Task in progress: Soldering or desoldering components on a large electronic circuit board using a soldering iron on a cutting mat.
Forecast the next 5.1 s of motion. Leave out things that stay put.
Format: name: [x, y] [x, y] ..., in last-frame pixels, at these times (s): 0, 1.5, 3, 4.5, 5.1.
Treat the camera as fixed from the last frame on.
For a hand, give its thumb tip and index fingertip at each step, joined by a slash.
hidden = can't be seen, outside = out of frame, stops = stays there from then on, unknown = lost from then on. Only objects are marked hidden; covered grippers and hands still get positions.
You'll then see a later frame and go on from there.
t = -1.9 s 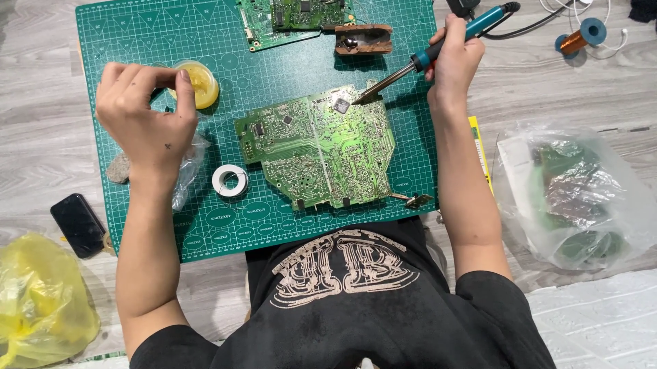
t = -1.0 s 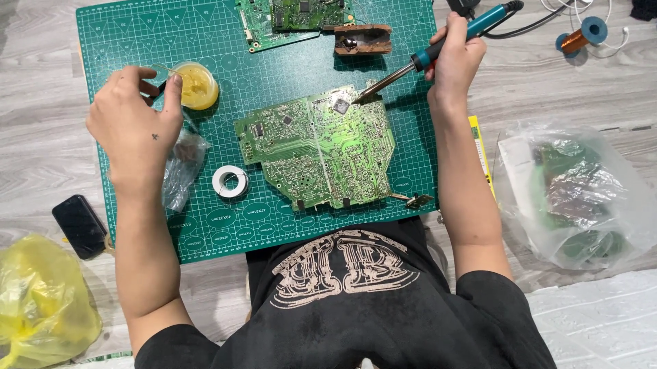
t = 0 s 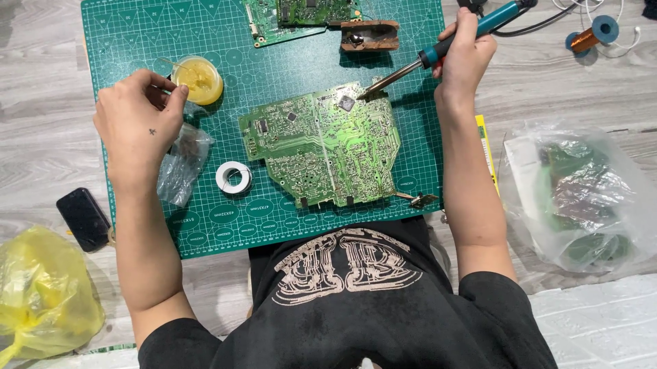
thin solder wire: [233, 177] [233, 177] [227, 180] [325, 91] [338, 83]
left hand: [179, 88]/[168, 91] [210, 175]/[224, 161] [218, 182]/[223, 176] [311, 81]/[318, 84] [330, 76]/[326, 75]
right hand: [468, 13]/[446, 41] [477, 11]/[456, 39] [475, 13]/[454, 38] [483, 10]/[462, 35] [483, 11]/[460, 38]

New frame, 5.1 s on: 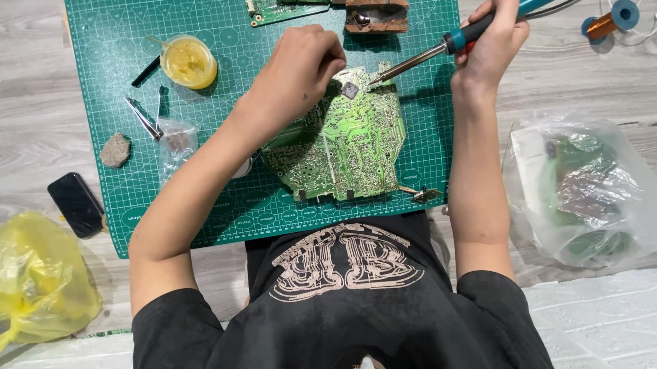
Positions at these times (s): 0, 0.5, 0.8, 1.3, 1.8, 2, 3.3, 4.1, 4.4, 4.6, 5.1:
thin solder wire: [346, 71] [351, 75] [358, 78] [357, 78] [356, 79] stops
right hand: outside/[481, 23] outside/[484, 30] outside/[487, 24] outside/[481, 31] [501, 0]/[480, 25] stops

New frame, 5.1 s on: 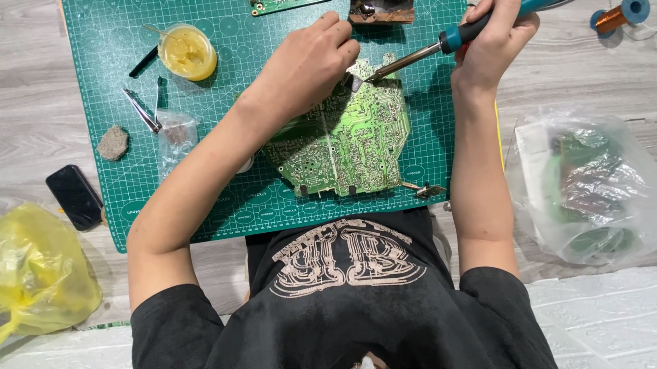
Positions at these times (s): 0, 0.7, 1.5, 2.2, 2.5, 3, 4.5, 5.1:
left hand: [341, 53]/[339, 52] [332, 50]/[331, 47] [326, 51]/[325, 50] [327, 52]/[326, 51] [326, 53]/[325, 50] [326, 52]/[324, 51] stops
right hand: outside/[484, 15] outside/[491, 13] outside/[473, 15] outside/[465, 20] outside/[469, 14] outside/[463, 23] outside/[471, 20] outside/[466, 18]

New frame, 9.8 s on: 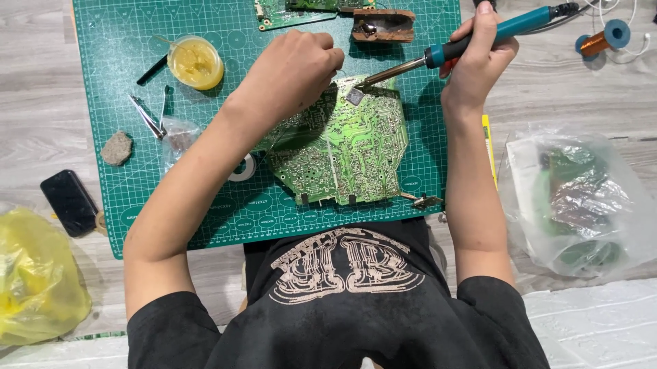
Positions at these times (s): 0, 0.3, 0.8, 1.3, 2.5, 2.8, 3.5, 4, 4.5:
teal-handled soldering iron: [455, 49] [454, 50] [455, 49] [451, 55] [450, 69] [448, 68] [465, 51] stops
thin solder wire: [341, 73] [340, 72] [334, 65] [314, 52] [291, 41] [291, 41] [255, 42] [240, 48] [244, 45]
left hand: [325, 64]/[320, 64] [323, 62]/[321, 65] [314, 54]/[319, 54] [288, 47]/[309, 14] [259, 30]/[272, 16] [261, 29]/[268, 29] [229, 39]/[237, 27] [224, 46]/[232, 31] [231, 45]/[240, 31]
right hand: [489, 12]/[460, 42] [487, 14]/[457, 42] [488, 12]/[458, 43] [479, 17]/[453, 44] [466, 36]/[447, 68] [467, 35]/[448, 67] [496, 8]/[471, 49] [487, 6]/[467, 42] [491, 4]/[467, 43]

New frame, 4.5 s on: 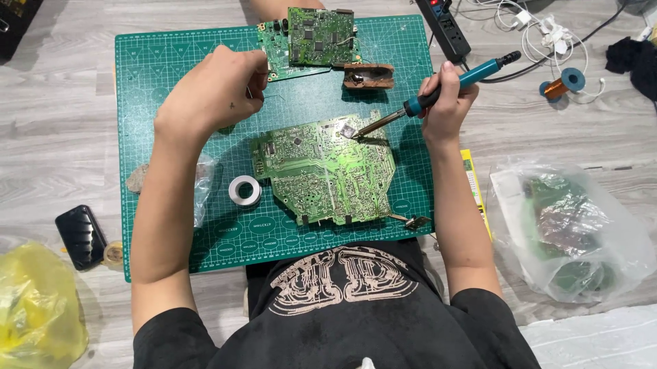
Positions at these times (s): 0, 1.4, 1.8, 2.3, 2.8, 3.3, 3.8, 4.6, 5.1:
teal-handled soldering iron: [432, 96] [432, 96] [432, 96] [439, 94] [442, 72] [443, 66] [455, 66] [449, 75] [448, 75]
thin solder wire: [259, 100] [270, 104] [278, 109] [270, 110] hidden hidden hidden hidden hidden
left hand: [249, 101]/[256, 91] [255, 106]/[264, 91] [254, 111]/[266, 103] [249, 105]/[259, 101] [242, 109]/[251, 111] [257, 116]/[252, 110] [249, 124]/[260, 113] [261, 123]/[272, 110] [264, 123]/[272, 111]
right hand: [447, 65]/[434, 93] [448, 65]/[430, 92] [450, 61]/[430, 93] [462, 58]/[439, 87] [480, 55]/[447, 64] [484, 57]/[448, 53] [481, 50]/[462, 59] [463, 53]/[448, 70] [460, 54]/[446, 68]

